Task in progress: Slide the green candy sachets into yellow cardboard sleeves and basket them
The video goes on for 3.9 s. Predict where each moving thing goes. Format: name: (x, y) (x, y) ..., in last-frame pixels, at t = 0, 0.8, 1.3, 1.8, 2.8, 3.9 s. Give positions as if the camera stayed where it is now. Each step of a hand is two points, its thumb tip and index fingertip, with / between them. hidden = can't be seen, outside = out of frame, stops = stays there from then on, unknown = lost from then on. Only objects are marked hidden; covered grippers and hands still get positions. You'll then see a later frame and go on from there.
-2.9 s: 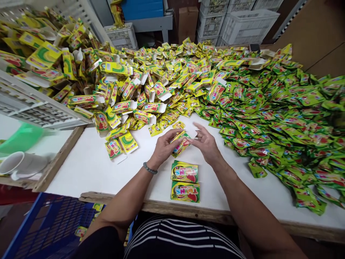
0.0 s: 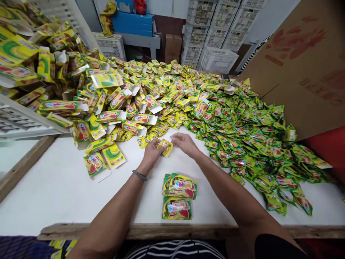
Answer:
small yellow sachet: (165, 147) (169, 158) (176, 154) (175, 156) hidden hidden
green candy sachet: hidden (177, 154) (186, 151) (183, 154) (193, 145) (184, 146)
yellow cardboard candy sleeve: (133, 128) (133, 128) (133, 128) (133, 128) (178, 153) (177, 160)
left hand: (171, 145)/(162, 144) (176, 148)/(171, 153) (178, 148)/(175, 152) (181, 154)/(173, 151) (183, 149)/(176, 150) (185, 157)/(181, 150)
right hand: (174, 138)/(171, 138) (180, 153)/(181, 156) (184, 147)/(190, 150) (177, 156)/(177, 153) (191, 143)/(189, 142) (184, 146)/(182, 148)

